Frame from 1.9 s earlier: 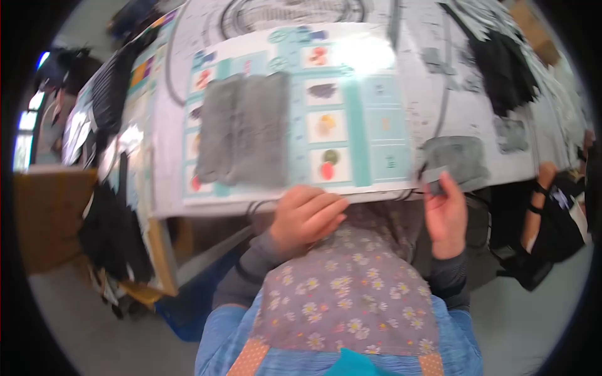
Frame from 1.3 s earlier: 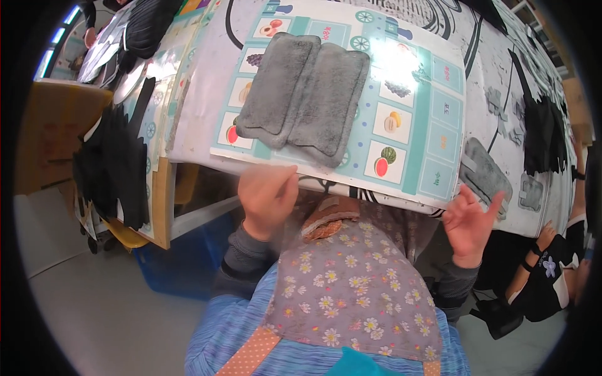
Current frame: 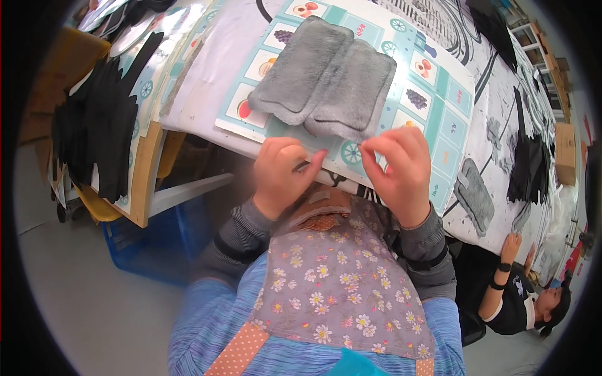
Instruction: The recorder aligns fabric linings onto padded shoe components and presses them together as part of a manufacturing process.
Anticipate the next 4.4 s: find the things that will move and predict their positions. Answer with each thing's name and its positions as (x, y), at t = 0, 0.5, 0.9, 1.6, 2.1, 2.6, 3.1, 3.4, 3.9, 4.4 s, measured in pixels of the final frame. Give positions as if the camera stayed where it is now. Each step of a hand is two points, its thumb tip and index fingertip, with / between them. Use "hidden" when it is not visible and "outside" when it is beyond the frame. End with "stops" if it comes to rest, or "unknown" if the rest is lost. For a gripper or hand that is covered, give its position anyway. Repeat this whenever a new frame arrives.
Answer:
grey plush pad: (356, 89) (356, 89) (356, 89) (330, 114) (315, 119) stops
grey plush pad: (301, 70) (301, 70) (301, 70) (290, 76) (284, 76) stops
small grey velcro strip: hidden hidden hidden hidden hidden (497, 134) (386, 192) (368, 190) (398, 87) (369, 91)
small grey velcro strip: hidden hidden hidden hidden hidden hidden (385, 195) (367, 192) (388, 177) hidden
left hand: (322, 155)/(305, 152) (298, 148)/(306, 146) (284, 149)/(287, 149) (254, 154)/(252, 154) (230, 145)/(222, 144) (208, 178)/(196, 172) (379, 207)/(388, 184) (370, 199)/(372, 188) (379, 183)/(375, 174) (370, 151)/(362, 142)
right hand: (371, 152)/(372, 146) (363, 177)/(357, 162) (441, 150)/(442, 142) (478, 131)/(482, 137) (490, 132)/(489, 133) (504, 139)/(505, 136) (404, 198)/(407, 189) (386, 192)/(388, 187) (414, 90)/(412, 94) (379, 83)/(381, 88)

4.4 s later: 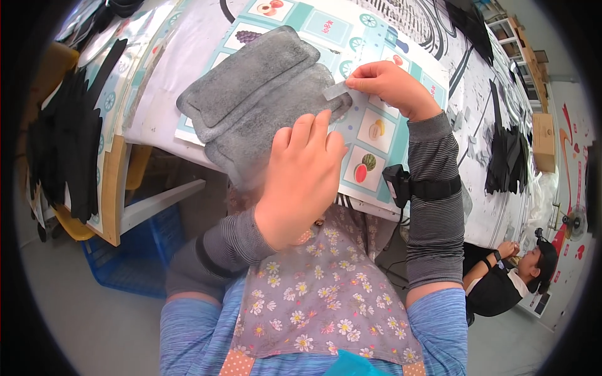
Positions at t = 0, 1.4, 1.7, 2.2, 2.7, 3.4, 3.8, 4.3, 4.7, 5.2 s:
small grey velcro strip: (336, 90) (320, 96) stops
small grey velcro strip: hidden (294, 195) (256, 176) (233, 171) (236, 169) (238, 165) (238, 162) (219, 169) stops
small grey velcro strip: hidden hidden hidden hidden hidden hidden hidden (453, 117) (449, 119) (305, 186)
left hand: (337, 154)/(328, 146) (293, 197)/(290, 194) (232, 186)/(238, 184) (215, 172)/(235, 171) (232, 172)/(236, 172) (234, 167)/(236, 173) (228, 165)/(232, 172) (212, 163)/(218, 171) (205, 167)/(204, 172) (292, 198)/(293, 166)
right hand: (346, 82)/(349, 87) (309, 194)/(316, 188) (280, 168)/(287, 166) (249, 159)/(260, 159) (248, 160)/(261, 157) (268, 185)/(250, 158) (269, 191)/(252, 168) (453, 120)/(456, 122) (447, 124)/(453, 125) (319, 201)/(315, 181)

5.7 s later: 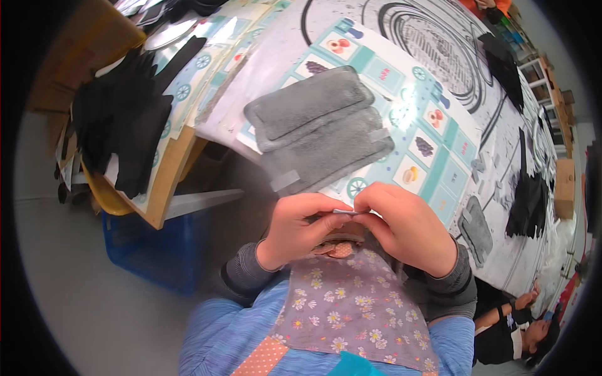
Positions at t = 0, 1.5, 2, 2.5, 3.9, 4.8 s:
small grey velcro strip: (345, 211) (350, 81) stops
small grey velcro strip: (343, 213) (344, 225) (343, 224) (344, 227) (258, 123) (257, 125)
left hand: (340, 218)/(345, 209) (331, 227)/(334, 218) (330, 228)/(334, 217) (327, 228)/(332, 218) (244, 153)/(247, 146) (245, 150)/(250, 136)
right hand: (360, 216)/(361, 211) (359, 75)/(368, 72) (354, 79)/(365, 74) (345, 81)/(363, 76) (264, 116)/(269, 114) (264, 116)/(270, 100)

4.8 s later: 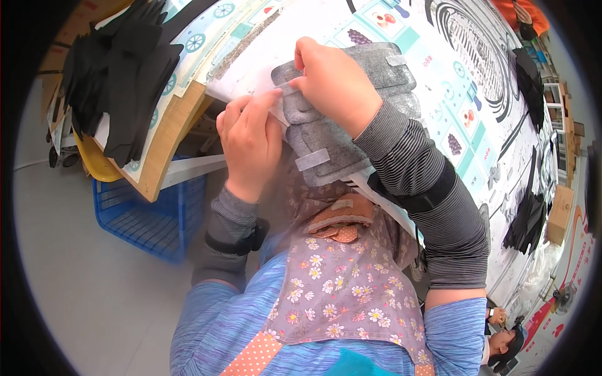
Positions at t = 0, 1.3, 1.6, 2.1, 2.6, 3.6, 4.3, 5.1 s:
grey plush pad: (334, 146) (335, 123) (333, 122) (344, 129) (354, 126) (434, 201) (460, 221) (508, 278)
grey plush pad: (369, 73) (369, 73) (369, 73) (369, 73) (369, 73) (420, 164) (456, 101) (336, 91)
small grey velcro strip: hidden (394, 115) (390, 114) (404, 121) (425, 124) (469, 198) (478, 231) (499, 262)
small grey velcro strip: (312, 160) (312, 160) (312, 160) (307, 161) (322, 170) (419, 248) (424, 230) (494, 271)
small grey velcro strip: (396, 60) (396, 60) (396, 60) (396, 60) (396, 60) (411, 101) (425, 6) hidden
small grey velcro strip: (286, 88) (288, 86) (288, 86) (288, 86) (288, 86) (402, 215) (384, 186) (368, 164)
left hand: (267, 115)/(276, 100) (258, 111)/(252, 96) (255, 108)/(249, 97) (258, 104)/(250, 94) (250, 76)/(243, 57) (467, 151)/(474, 139) (492, 70)/(514, 51) (314, 13)/outside
right hand: (293, 79)/(303, 63) (414, 118)/(417, 116) (410, 115)/(414, 115) (423, 116)/(419, 111) (423, 133)/(433, 110) (472, 220)/(490, 195) (481, 234)/(491, 223) (512, 282)/(513, 279)

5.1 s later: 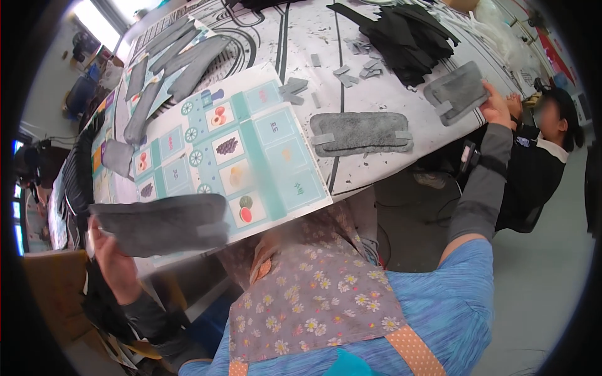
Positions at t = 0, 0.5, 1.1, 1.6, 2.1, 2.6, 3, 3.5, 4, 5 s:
grey plush pad: (456, 93) (444, 91) stops
grey plush pad: (162, 226) (220, 194) (217, 185) (213, 191) (232, 179) (256, 154) (279, 147) (345, 92) (421, 31) (405, 35)
grey plush pad with tabs: (361, 133) (361, 133) (361, 133) (371, 134) (396, 118) stops
small grey velcro strip: (427, 101) (462, 89) hidden hidden hidden hidden hidden hidden hidden hidden
small grey velcro strip: (444, 108) (436, 99) (436, 99) (436, 99) (436, 99) (436, 99) (436, 99) hidden hidden hidden
small grey velcro strip: hidden hidden hidden hidden hidden (201, 203) (221, 195) (347, 82) (400, 46) hidden
small grey velcro strip: (212, 229) (285, 191) (267, 178) (258, 183) (289, 168) (314, 141) (338, 143) (404, 79) (452, 31) hidden
left hand: (108, 238)/(98, 210) (149, 215)/(143, 177) (159, 223)/(154, 194) (171, 223)/(160, 204) (178, 214)/(169, 183) (205, 205)/(189, 177) (223, 195)/(206, 171) (236, 205)/(212, 179) (246, 211)/(227, 189) (240, 215)/(236, 204)
right hand: (481, 81)/(479, 78) (473, 71)/(473, 70) (398, 137)/(402, 139) (420, 129)/(421, 131) (417, 104)/(405, 101) (320, 144)/(304, 135) (349, 135)/(330, 127) (404, 77)/(395, 71) (448, 20)/(449, 22) (347, 148)/(337, 129)

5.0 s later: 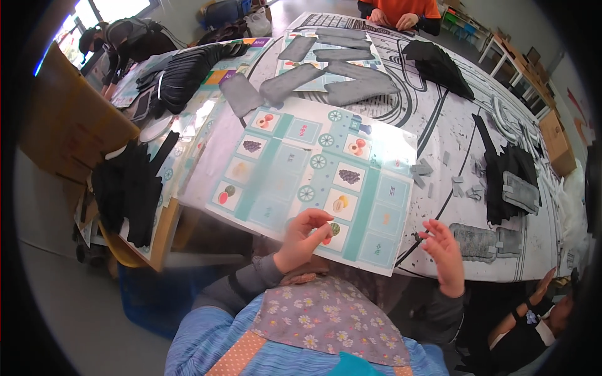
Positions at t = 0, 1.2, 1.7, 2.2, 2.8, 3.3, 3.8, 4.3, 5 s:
fruit picture board: (310, 179) (299, 191) (304, 198) (354, 196) (235, 53) (154, 56) (183, 65) stops
picture board with grey pads: (331, 64) (331, 64) (331, 64) (331, 64) (331, 64) (331, 64) (331, 64) (335, 61) (368, 108)
left hand: (325, 229)/(329, 219) (272, 252)/(291, 238) (291, 259)/(296, 247) (239, 223)/(226, 200) (161, 119)/(163, 110) (169, 93)/(166, 89) (278, 82)/(283, 85) (313, 85)/(319, 83) (311, 133)/(316, 133)
right hand: (429, 240)/(431, 221) (417, 174)/(416, 164) (412, 211)/(402, 228) (472, 255)/(466, 229) (427, 223)/(406, 218) (357, 244)/(354, 241) (349, 206)/(347, 208) (344, 201)/(344, 199) (339, 212)/(339, 209)

